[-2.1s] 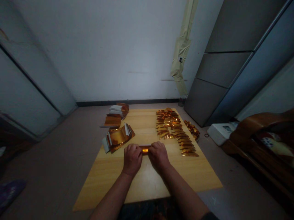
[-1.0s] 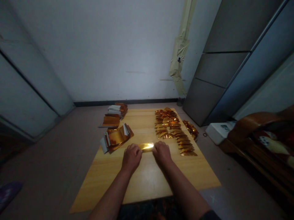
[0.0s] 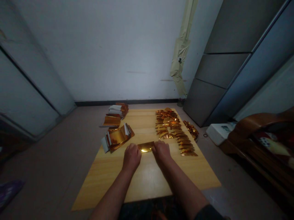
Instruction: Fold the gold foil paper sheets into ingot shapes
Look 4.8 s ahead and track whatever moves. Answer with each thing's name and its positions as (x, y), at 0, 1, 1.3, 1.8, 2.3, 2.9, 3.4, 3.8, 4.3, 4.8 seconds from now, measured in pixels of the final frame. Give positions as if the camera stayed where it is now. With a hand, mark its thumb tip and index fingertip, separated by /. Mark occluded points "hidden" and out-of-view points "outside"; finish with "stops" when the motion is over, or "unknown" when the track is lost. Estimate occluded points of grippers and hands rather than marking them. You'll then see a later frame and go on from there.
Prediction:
left hand: (138, 149)/(138, 153) (142, 150)/(143, 152) (141, 154)/(142, 155) (141, 155)/(144, 154) (141, 154)/(144, 153) (142, 154)/(144, 153) (142, 156)/(145, 153) (140, 156)/(144, 152) (142, 155)/(145, 154) (141, 156)/(144, 156)
right hand: (153, 147)/(154, 147) (154, 148)/(152, 147) (149, 148)/(151, 146) (157, 146)/(156, 146) (147, 150)/(147, 150) (158, 149)/(157, 149) (152, 149)/(148, 143) (152, 150)/(148, 147) (151, 148)/(150, 148) unknown

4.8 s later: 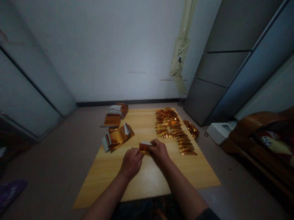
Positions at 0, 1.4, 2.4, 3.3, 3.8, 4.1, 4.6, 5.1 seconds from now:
gold foil paper sheet: (145, 148) (146, 150) (147, 153) (146, 152) (148, 154) (149, 154) stops
left hand: (141, 156)/(144, 155) (143, 159)/(143, 157) (144, 153)/(145, 152) (145, 154)/(147, 150) (142, 155)/(145, 153) (145, 154)/(145, 153) (146, 154)/(148, 152) (148, 160)/(152, 158)

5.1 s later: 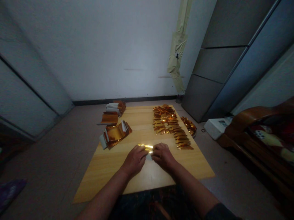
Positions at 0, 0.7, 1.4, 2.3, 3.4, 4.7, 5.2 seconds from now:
left hand: (146, 156)/(150, 153) (146, 155)/(147, 157) (143, 159)/(146, 159) (144, 160)/(149, 157) (144, 161)/(149, 157) (144, 156)/(146, 151) (144, 153)/(146, 151)
right hand: (152, 157)/(152, 157) (153, 157)/(150, 155) (150, 151)/(151, 153) (152, 151)/(151, 153) (152, 151)/(151, 149) (151, 155)/(150, 156) (150, 156)/(147, 153)

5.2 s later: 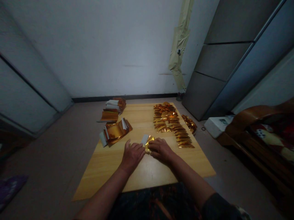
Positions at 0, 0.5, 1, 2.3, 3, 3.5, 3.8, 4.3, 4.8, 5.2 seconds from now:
left hand: (145, 151)/(146, 149) (145, 152)/(146, 150) (145, 150)/(145, 151) (140, 154)/(146, 150) (141, 154)/(147, 150) (139, 154)/(146, 151) (141, 154)/(147, 150) (145, 152)/(146, 151) (142, 142)/(142, 145) (143, 145)/(144, 146)
right hand: (150, 154)/(147, 151) (149, 156)/(148, 151) (150, 153)/(148, 150) (147, 146)/(148, 147) (146, 145)/(147, 145) (149, 145)/(148, 146) (152, 145)/(149, 146) (152, 145)/(148, 145) (146, 153)/(146, 152) (149, 153)/(150, 152)

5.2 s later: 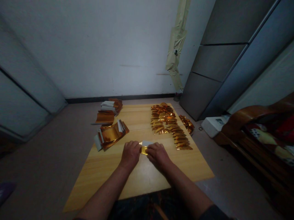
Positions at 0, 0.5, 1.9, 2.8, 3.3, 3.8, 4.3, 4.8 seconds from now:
left hand: (141, 148)/(142, 148) (142, 152)/(143, 148) (139, 158)/(144, 154) (139, 159)/(145, 152) (139, 159)/(145, 152) (139, 159)/(145, 153) (140, 158)/(145, 154) (138, 150)/(139, 150)
right hand: (147, 155)/(147, 155) (145, 155)/(146, 156) (150, 148)/(150, 150) (151, 146)/(150, 148) (151, 146)/(150, 147) (153, 146)/(151, 148) (152, 147)/(150, 146) (141, 163)/(141, 160)

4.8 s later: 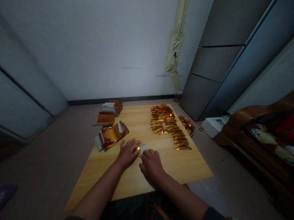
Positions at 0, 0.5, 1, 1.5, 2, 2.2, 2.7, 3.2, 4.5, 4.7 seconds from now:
left hand: (138, 150)/(139, 151) (136, 152)/(138, 153) (138, 152)/(141, 151) (139, 155)/(139, 154) (140, 153)/(143, 149) (140, 154)/(142, 149) (138, 153)/(142, 146) (139, 154)/(142, 149) (139, 153)/(143, 146) (140, 154)/(143, 146)
right hand: (141, 163)/(142, 160) (145, 159)/(143, 157) (143, 157)/(138, 159) (142, 154)/(140, 156) (142, 151)/(143, 154) (141, 151)/(142, 154) (145, 152)/(144, 153) (147, 153)/(144, 150) (142, 160)/(142, 159) (144, 156)/(145, 158)

